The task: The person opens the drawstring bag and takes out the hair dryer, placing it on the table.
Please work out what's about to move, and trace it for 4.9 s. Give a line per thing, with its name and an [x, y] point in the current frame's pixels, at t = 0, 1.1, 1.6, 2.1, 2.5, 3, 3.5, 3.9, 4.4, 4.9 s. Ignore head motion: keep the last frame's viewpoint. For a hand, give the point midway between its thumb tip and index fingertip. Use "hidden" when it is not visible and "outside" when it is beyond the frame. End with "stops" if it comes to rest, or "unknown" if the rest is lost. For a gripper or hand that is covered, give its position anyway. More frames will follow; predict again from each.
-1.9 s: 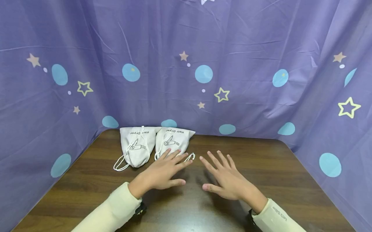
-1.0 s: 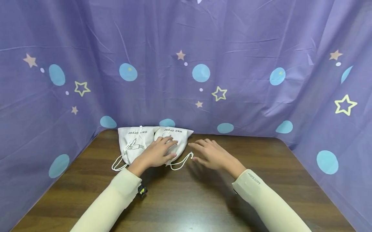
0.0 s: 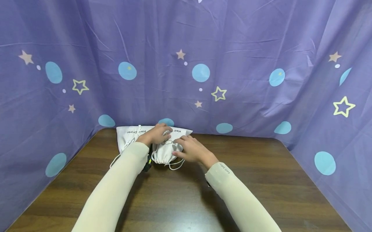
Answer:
white drawstring bag with hair dryer print: [170, 144] [168, 145] [168, 145] [168, 146] [171, 148] [175, 151] [180, 153] [184, 156] [187, 159] [191, 162]
left hand: [167, 132] [169, 133] [169, 133] [169, 134] [172, 135] [176, 138] [179, 140] [183, 142] [186, 144] [189, 148]
right hand: [169, 147] [159, 154] [160, 155] [162, 156] [166, 158] [172, 161] [178, 165] [183, 168] [187, 172] [192, 178]

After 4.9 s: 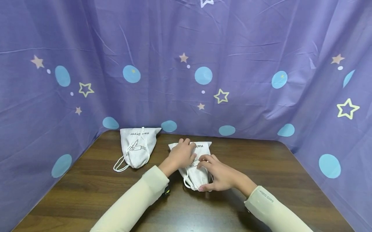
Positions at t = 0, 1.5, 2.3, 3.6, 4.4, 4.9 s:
white drawstring bag with hair dryer print: [193, 163] [197, 163] [199, 157] [199, 148] stops
right hand: [194, 179] [199, 178] [199, 168] [198, 145] [197, 144] [200, 145]

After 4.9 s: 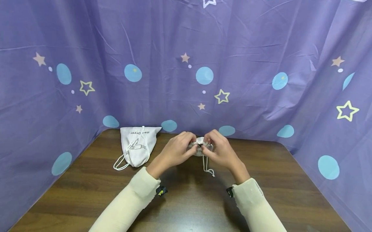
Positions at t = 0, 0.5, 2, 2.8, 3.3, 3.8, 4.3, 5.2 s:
left hand: [192, 144] [190, 143] [183, 141] [187, 142] [183, 141] [182, 141] [181, 141] [176, 140]
right hand: [201, 145] [201, 144] [206, 142] [207, 141] [207, 141] [209, 140] [211, 140] [212, 140]

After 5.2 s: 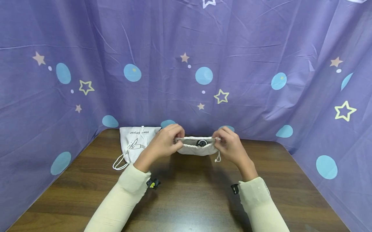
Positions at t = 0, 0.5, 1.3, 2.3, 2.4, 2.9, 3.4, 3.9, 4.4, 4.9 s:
hair dryer with black cord: [202, 143] [202, 143] [203, 143] [205, 143] [205, 143] [204, 144] [205, 147] [206, 152] [207, 159] [208, 171]
left hand: [176, 140] [175, 138] [172, 136] [173, 140] [173, 140] [172, 140] [173, 141] [176, 146] [177, 153] [181, 165]
right hand: [212, 140] [212, 140] [213, 140] [217, 140] [217, 140] [217, 140] [215, 142] [216, 147] [214, 154] [214, 162]

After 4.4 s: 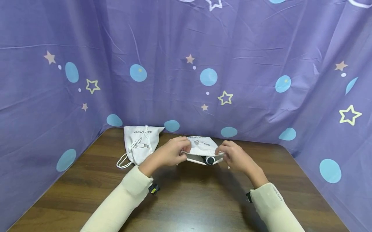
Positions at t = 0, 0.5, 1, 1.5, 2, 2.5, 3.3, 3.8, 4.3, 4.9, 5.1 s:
hair dryer with black cord: [210, 160] [211, 171] [211, 172] [211, 172] [211, 172] [208, 165] [207, 164] [205, 164] stops
left hand: [181, 153] [184, 165] [188, 166] [189, 163] [189, 160] [188, 159] [187, 159] [182, 150] [175, 146] stops
right hand: [217, 154] [217, 163] [217, 166] [215, 169] [207, 173] [202, 162] [198, 161] [200, 164] [201, 164] stops

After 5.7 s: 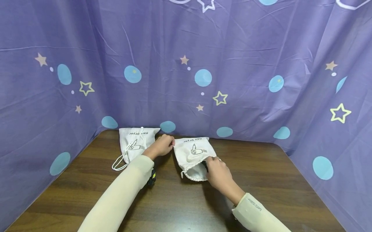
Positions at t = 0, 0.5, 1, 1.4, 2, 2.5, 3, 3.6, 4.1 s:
white drawstring bag with hair dryer print: [195, 155] [195, 156] [198, 158] [200, 158] stops
hair dryer with black cord: [205, 165] [212, 168] [218, 165] [222, 161] [221, 157] [222, 156] [222, 157] [226, 159] [225, 159]
left hand: [169, 145] [167, 145] [170, 150] [170, 157] [171, 159] [171, 160] [170, 160] [168, 159] [176, 166]
right hand: [205, 169] [211, 173] [215, 168] [217, 163] [217, 158] [217, 158] [218, 158] [223, 160] [222, 160]

